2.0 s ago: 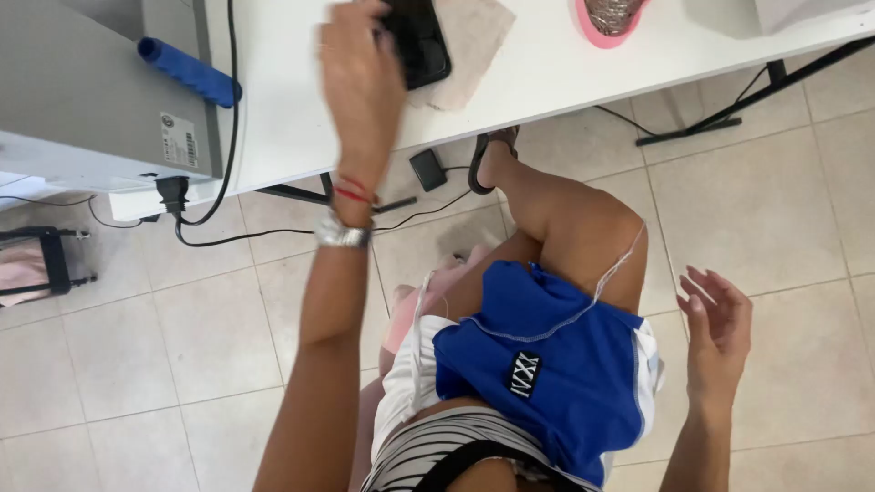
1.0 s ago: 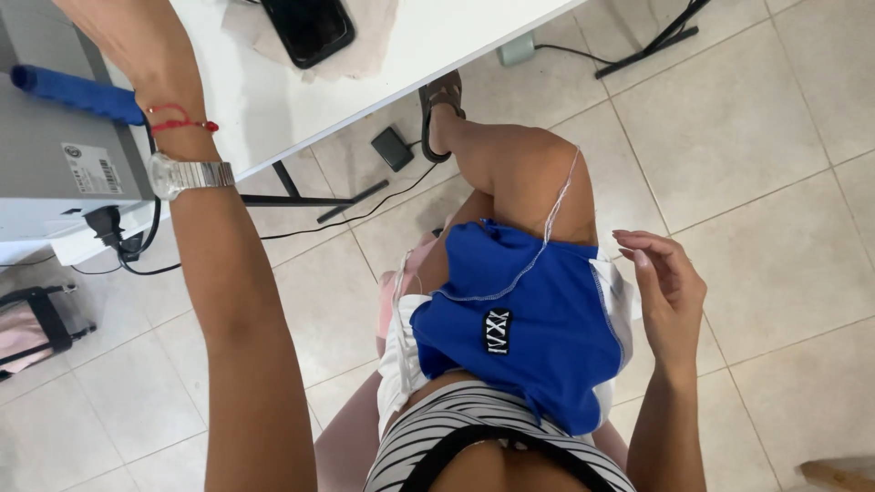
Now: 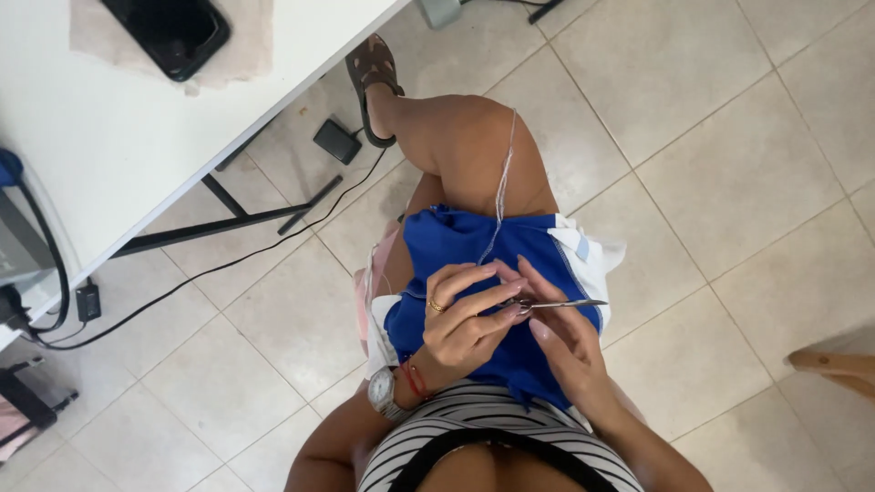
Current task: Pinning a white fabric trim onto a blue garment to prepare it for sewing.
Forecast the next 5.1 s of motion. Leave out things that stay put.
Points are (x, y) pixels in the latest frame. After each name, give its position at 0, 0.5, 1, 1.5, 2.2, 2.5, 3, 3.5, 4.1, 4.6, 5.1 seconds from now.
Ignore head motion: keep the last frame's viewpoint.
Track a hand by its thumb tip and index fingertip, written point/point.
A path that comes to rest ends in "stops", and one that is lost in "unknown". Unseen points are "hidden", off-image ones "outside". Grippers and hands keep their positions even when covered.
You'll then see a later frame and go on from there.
blue garment with white trim: (492, 280) (492, 280) (492, 280) (492, 280) (492, 280) (492, 280) (492, 280) (492, 280) (492, 280) (492, 280) (488, 310)
small metal scissors: (550, 305) (590, 248) (587, 208) (547, 225) (548, 220) (546, 224) (549, 221) (533, 148) outside hidden hidden
long blue and white thread: (506, 167) (506, 167) (517, 161) (518, 159) (523, 158) (524, 161) (524, 157) (139, 125) (80, 143) (121, 149) (121, 149)
left hand: (524, 310)/(520, 313) (518, 214)/(485, 210) (521, 191)/(512, 194) (518, 190)/(514, 182) (521, 185)/(518, 180) (524, 187)/(521, 183) (527, 182)/(521, 179) (65, 141)/(56, 150) (8, 166)/(15, 175) (427, 249)/(424, 212) (475, 252)/(468, 229)
right hand: (532, 319)/(521, 262) (613, 254)/(593, 230) (606, 226)/(565, 199) (559, 246)/(558, 253) (570, 243)/(571, 250) (559, 242)/(562, 252) (562, 239)/(562, 249) (550, 173)/(559, 125) outside (379, 23)/(378, 31) (514, 256)/(526, 219)

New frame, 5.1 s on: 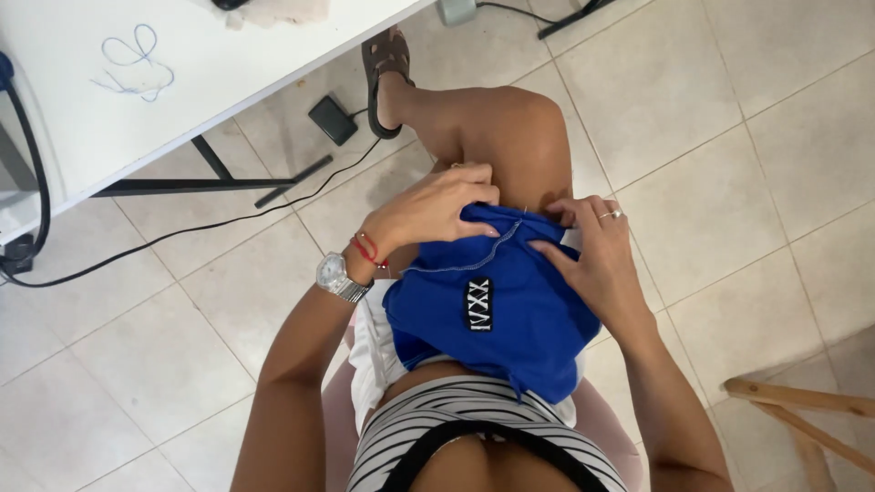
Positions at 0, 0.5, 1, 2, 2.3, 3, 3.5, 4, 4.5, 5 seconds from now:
blue garment with white trim: (495, 298) (504, 318) (570, 439) (536, 319) (540, 323) (521, 336) (528, 327) (525, 328) (530, 324) (554, 331)
left hand: (496, 237)/(490, 214) (477, 287)/(476, 262) outside (447, 304)/(458, 300) (446, 327)/(468, 321) (516, 419)/(541, 416) (514, 383)/(548, 382) (518, 382)/(545, 378) (513, 378)/(539, 381) (520, 351)/(529, 338)
right hand: (531, 246)/(550, 211) (560, 271)/(587, 256) outside (660, 190)/(671, 191) (831, 203)/(834, 208) (571, 268)/(575, 269) (543, 271)/(545, 271) (530, 268)/(539, 266) (712, 148)/(717, 156) (832, 206)/(870, 180)

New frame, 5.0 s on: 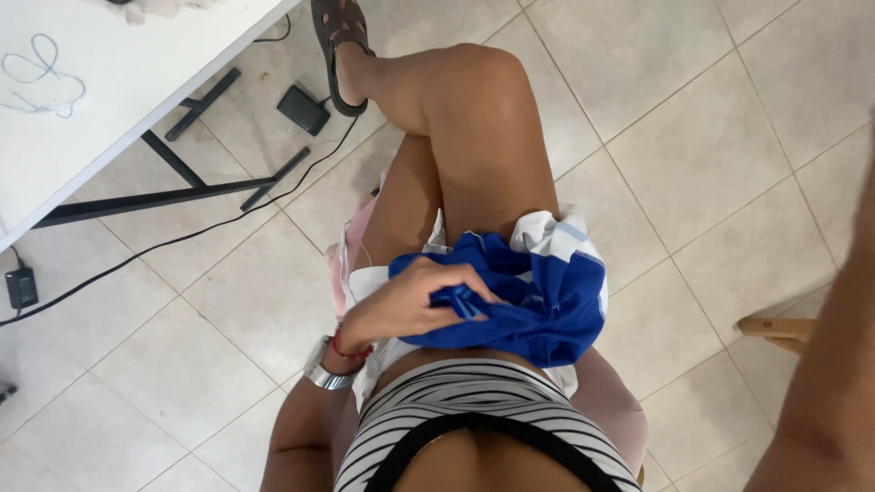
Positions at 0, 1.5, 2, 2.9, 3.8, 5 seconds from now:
blue garment with white trim: (526, 294) (506, 232) (511, 229) (520, 234) (500, 224) (490, 192)
left hand: (486, 319)/(494, 305) (491, 166)/(486, 141) (497, 159)/(505, 148) (496, 175)/(504, 159) (491, 144)/(497, 142) (497, 123)/(493, 127)
right hand: (809, 117)/(847, 82) (512, 163)/(510, 148) (507, 162)/(510, 150) (511, 168)/(514, 147) (506, 134)/(510, 125) outside

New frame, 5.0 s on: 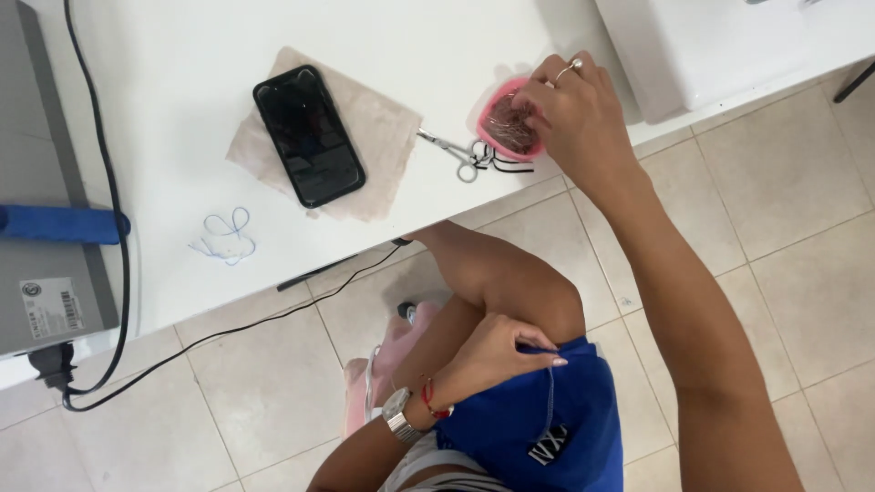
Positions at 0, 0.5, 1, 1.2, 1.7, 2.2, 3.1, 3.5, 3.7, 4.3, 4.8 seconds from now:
blue garment with white trim: (547, 417) (553, 402) (551, 380) (549, 382) (546, 383) (555, 374) (532, 363) (535, 367) (535, 369) (532, 371) (541, 371)
left hand: (564, 363)/(557, 358) (578, 320)/(574, 309) (574, 288)/(570, 274) (569, 295)/(565, 285) (566, 293)/(559, 282) (561, 294)/(558, 287) (527, 285)/(526, 278) (531, 292)/(532, 283) (532, 295)/(538, 286) (522, 291)/(522, 280) (528, 303)/(541, 288)
right hand: (544, 110)/(524, 103) (523, 126)/(527, 115) (521, 128)/(525, 119) (522, 136)/(512, 120) (516, 120)/(516, 113) (538, 97)/(525, 99) (525, 310)/(531, 311) (527, 315)/(533, 314) (527, 311)/(532, 312) (527, 313)/(540, 311) (530, 316)/(555, 276)

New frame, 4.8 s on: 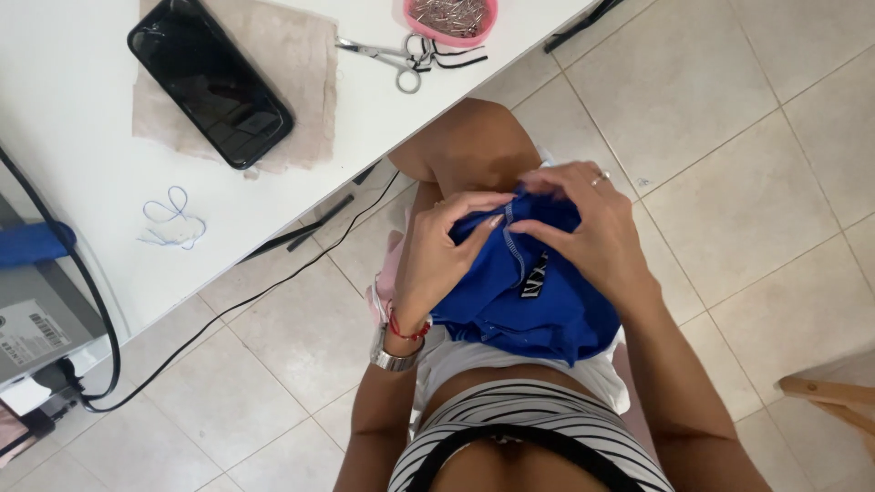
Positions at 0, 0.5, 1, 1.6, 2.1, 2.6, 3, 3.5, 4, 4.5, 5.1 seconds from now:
blue garment with white trim: (526, 284) (547, 276) (507, 274) (502, 286) (507, 288) (520, 273) (512, 291) (520, 274) (509, 289) stops
left hand: (500, 215)/(510, 195) (487, 232)/(491, 215) (449, 214)/(444, 186) (446, 232)/(415, 178) (451, 236)/(419, 185) (455, 237)/(423, 190) (460, 240)/(430, 185) (450, 237)/(422, 187) (446, 225)/(444, 200) (453, 215)/(444, 192) (461, 231)/(432, 196)
right hand: (507, 228)/(526, 178) (563, 206)/(569, 188) (462, 205)/(454, 193) (442, 219)/(444, 215) (444, 214)/(448, 207) (705, 65)/(708, 12) (461, 226)/(446, 219) (709, 61)/outside (477, 219)/(474, 217) (464, 220)/(466, 214) (459, 213)/(470, 202)

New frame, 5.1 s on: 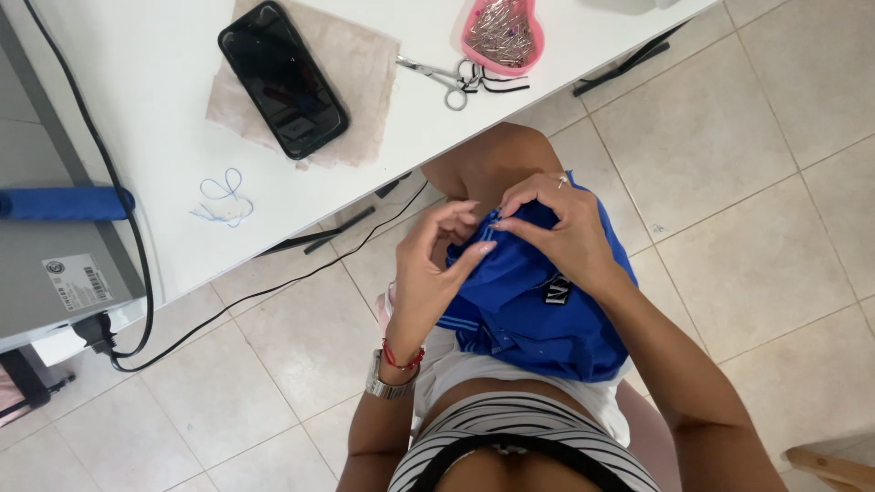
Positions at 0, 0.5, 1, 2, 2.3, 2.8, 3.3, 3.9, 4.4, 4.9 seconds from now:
blue garment with white trim: (530, 298) (537, 296) (539, 292) (534, 284) (534, 287) (531, 284) (557, 274) stops
metal sewing pin: hidden hidden hidden hidden hidden hidden (470, 243) (466, 253) (459, 257) (460, 257)
left hand: (492, 239)/(469, 204) (489, 230)/(479, 225) (485, 226)/(482, 218) (471, 237)/(466, 225) (472, 239)/(468, 227) (468, 234)/(467, 221) (464, 232)/(460, 223) (459, 234)/(464, 225) (465, 238)/(465, 229) (464, 239)/(463, 233)
right hand: (491, 223)/(502, 214) (500, 225)/(499, 192) (496, 224)/(493, 190) (520, 39)/(517, 39) (518, 19)/(524, 22) (533, 48)/(523, 40) (469, 260)/(470, 254) (468, 267)/(469, 259) (463, 264)/(482, 258) (464, 263)/(492, 261)

